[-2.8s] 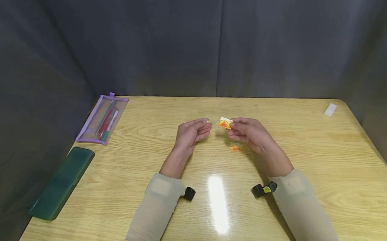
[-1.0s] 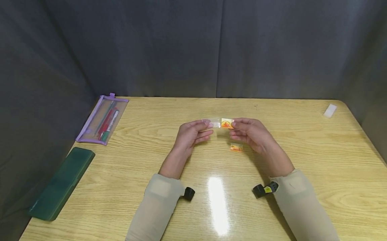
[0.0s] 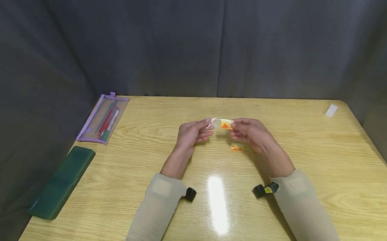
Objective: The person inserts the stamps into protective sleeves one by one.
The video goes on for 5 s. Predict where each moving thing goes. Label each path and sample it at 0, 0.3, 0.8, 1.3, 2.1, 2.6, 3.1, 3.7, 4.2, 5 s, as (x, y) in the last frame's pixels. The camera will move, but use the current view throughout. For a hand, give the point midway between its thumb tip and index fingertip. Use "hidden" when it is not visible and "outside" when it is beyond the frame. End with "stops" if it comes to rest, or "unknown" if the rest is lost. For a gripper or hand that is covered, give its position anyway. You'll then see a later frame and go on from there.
orange and yellow stamp: (227, 124) (228, 123) (227, 124) (229, 122) (225, 125) (226, 127) (226, 130) stops
clear plastic sleeve: (213, 123) (213, 122) (213, 123) (214, 122) (213, 122) (215, 124) (217, 127) (217, 129) (220, 128) (216, 129)
left hand: (210, 121) (210, 120) (210, 120) (211, 120) (210, 120) (212, 122) (214, 125) (216, 127) (216, 125) (214, 124)

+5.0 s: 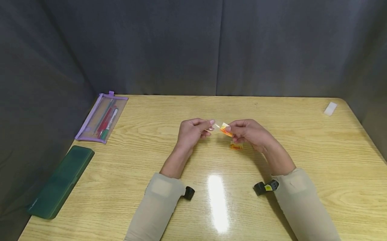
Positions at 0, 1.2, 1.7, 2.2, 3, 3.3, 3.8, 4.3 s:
orange and yellow stamp: (227, 130) (230, 128) (224, 121) (222, 123) (221, 126) stops
right hand: (225, 129) (228, 123) (230, 120) (228, 123) (227, 126) (227, 124) (227, 126) (226, 127)

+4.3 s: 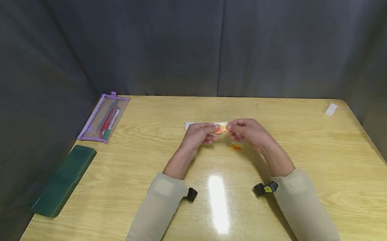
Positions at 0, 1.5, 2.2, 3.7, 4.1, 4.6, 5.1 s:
orange and yellow stamp: (221, 127) (223, 128) (214, 122) (210, 124) stops
clear plastic sleeve: (220, 128) (223, 128) (214, 122) (210, 124) stops
left hand: (218, 126) (218, 127) (207, 120) (206, 116) (210, 116) (223, 118) (233, 126)
right hand: (227, 128) (229, 126) (220, 120) (234, 115) (244, 125) (245, 131) (239, 140)

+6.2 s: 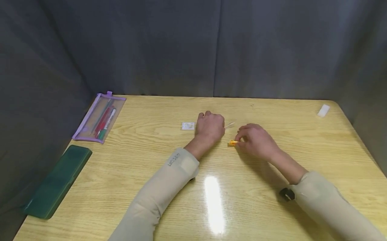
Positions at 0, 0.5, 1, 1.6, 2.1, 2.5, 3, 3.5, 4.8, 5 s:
orange and yellow stamp: (233, 143) (240, 121) (237, 120) (234, 122) (231, 122) (229, 123) (227, 124) (234, 119) (229, 122) (228, 123)
clear plastic sleeve: (229, 125) (220, 114) (209, 124) (211, 125) (210, 123) (213, 129) stops
left hand: (220, 128) (216, 120) (205, 122) (208, 124) (209, 125) (211, 127) (210, 124) stops
right hand: (235, 141) (239, 125) (237, 121) (233, 122) (231, 122) (230, 124) (227, 124) (233, 122) (228, 124) (228, 125)

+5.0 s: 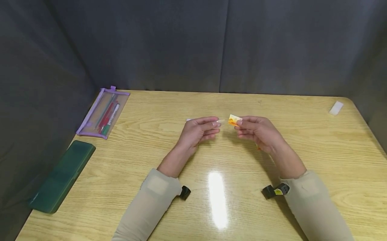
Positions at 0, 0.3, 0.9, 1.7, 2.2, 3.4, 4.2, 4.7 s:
orange and yellow stamp: (235, 120) (233, 121) (233, 120) (230, 127) (228, 128) (225, 127) stops
right hand: (234, 122) (234, 122) (234, 121) (231, 127) stops

